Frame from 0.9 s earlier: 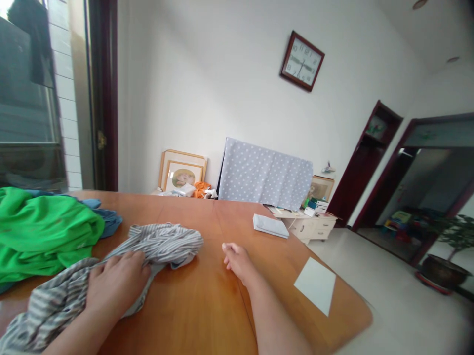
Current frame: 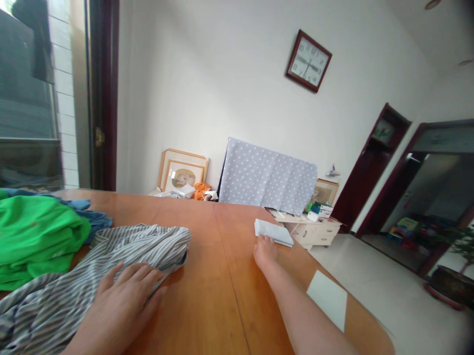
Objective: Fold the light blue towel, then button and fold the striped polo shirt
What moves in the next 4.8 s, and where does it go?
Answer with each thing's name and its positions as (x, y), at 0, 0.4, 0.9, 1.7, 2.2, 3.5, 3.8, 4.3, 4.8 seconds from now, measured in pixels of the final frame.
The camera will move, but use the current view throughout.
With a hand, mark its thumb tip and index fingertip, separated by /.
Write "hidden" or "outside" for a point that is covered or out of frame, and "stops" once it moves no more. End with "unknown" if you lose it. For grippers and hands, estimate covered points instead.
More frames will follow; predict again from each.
light blue towel: (274, 232) (274, 232) (264, 245) (220, 298) (218, 302) (215, 302) stops
left hand: (161, 289)/(163, 284) (162, 293)/(165, 287) (162, 298)/(166, 282) (188, 304)/(196, 284) (189, 312)/(198, 284) (179, 306)/(178, 303) (179, 309)/(180, 307) (177, 313)/(175, 313) (174, 299)/(171, 307)

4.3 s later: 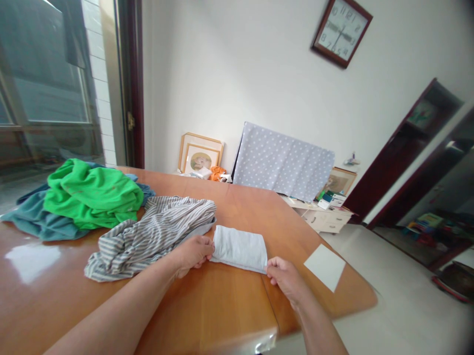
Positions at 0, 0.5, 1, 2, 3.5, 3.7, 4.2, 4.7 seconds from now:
left hand: (213, 253)/(211, 253) (208, 245)/(207, 250) (207, 242)/(209, 245) (213, 253)/(220, 255) (205, 218)/(220, 226) (203, 216)/(219, 222) stops
right hand: (267, 269)/(268, 271) (275, 269)/(274, 270) (274, 267)/(272, 271) (246, 239)/(250, 229) (224, 242)/(225, 231) (223, 244)/(224, 231) (220, 246)/(223, 232) (216, 251)/(223, 231)

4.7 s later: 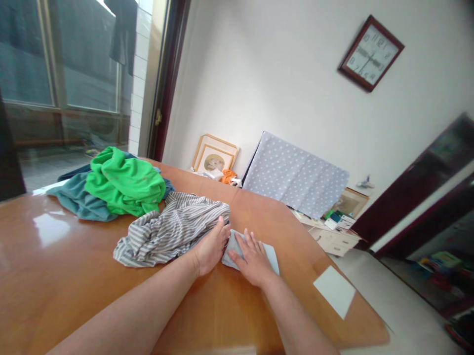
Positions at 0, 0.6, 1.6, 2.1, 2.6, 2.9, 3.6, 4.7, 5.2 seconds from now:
striped polo shirt: (173, 228) (173, 228) (173, 228) (173, 228) (173, 228) (173, 228) (176, 230) (218, 245) (226, 244)
light blue towel: (250, 253) (260, 246) (293, 222) (295, 223) stops
right hand: (230, 254)/(237, 235) (245, 256)/(246, 237) (283, 225)/(284, 218) (273, 223)/(279, 216) (257, 227)/(263, 220) (242, 227)/(247, 221) (236, 231)/(236, 225) (260, 225)/(261, 228) unknown

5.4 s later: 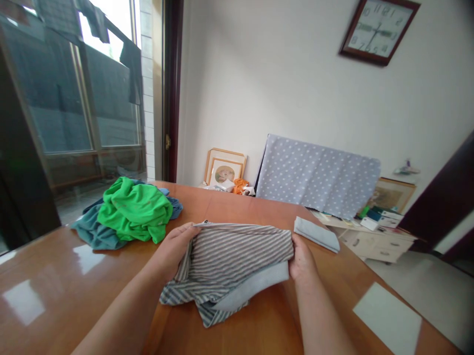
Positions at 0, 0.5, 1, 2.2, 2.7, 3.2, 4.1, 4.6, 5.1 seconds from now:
striped polo shirt: (230, 266) (223, 268) (219, 260) (222, 267) (224, 267) (224, 268) (223, 272) (221, 273) (221, 277)
left hand: (204, 227)/(204, 235) (202, 227)/(194, 220) (234, 312)/(235, 284) (199, 225)/(203, 230) (197, 223)/(201, 225) (197, 222)/(198, 220) (208, 246)/(211, 247) (210, 263)/(202, 269) (207, 230)/(204, 244)
right hand: (285, 234)/(281, 234) (281, 234)/(282, 233) (279, 232)/(278, 234) (266, 238)/(265, 244) (275, 234)/(273, 230) (275, 234)/(271, 230) (270, 236)/(269, 235) (249, 260)/(244, 248) (249, 278)/(253, 284)

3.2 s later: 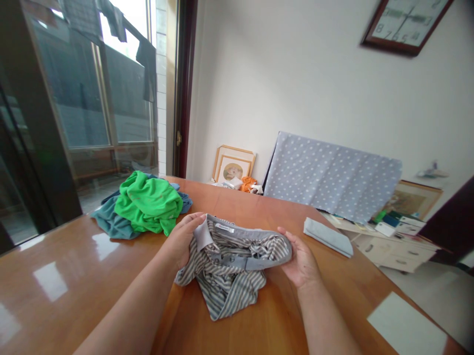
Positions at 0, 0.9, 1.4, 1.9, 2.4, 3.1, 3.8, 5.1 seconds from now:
striped polo shirt: (231, 264) (230, 267) (228, 268) (227, 272) stops
left hand: (207, 217)/(207, 215) (217, 241)/(219, 242) (218, 258)/(210, 264) (217, 225)/(213, 239) (227, 249)/(210, 258) (230, 237)/(232, 234) (234, 258)/(237, 259) (234, 256)/(235, 259)
right hand: (285, 233)/(280, 229) (280, 235)/(278, 234) (257, 258)/(252, 246) (257, 276)/(261, 282) (263, 241)/(263, 258) (269, 237)/(266, 230) (245, 261)/(244, 268) (244, 260)/(246, 264)

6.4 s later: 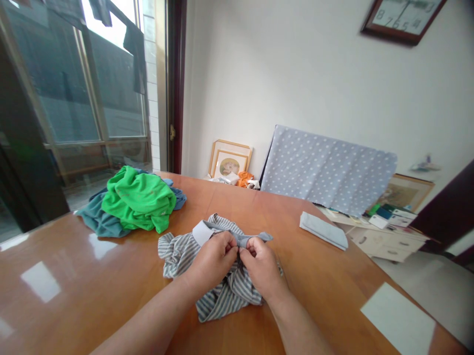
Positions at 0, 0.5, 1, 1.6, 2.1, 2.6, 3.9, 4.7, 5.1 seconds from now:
left hand: (236, 250)/(235, 253) (235, 248)/(234, 252) (235, 249)/(234, 253) (235, 251)/(233, 252) (230, 252)/(228, 240) (229, 250)/(226, 237) (229, 256)/(232, 252) (225, 250)/(226, 258) (225, 258)/(227, 262)
right hand: (241, 251)/(246, 255) (241, 251)/(243, 256) (241, 250)/(241, 255) (237, 253)/(237, 258) (235, 257)/(235, 258) (235, 252)/(237, 254) (246, 247)/(246, 247) (240, 254)/(234, 246) (239, 252)/(239, 261)

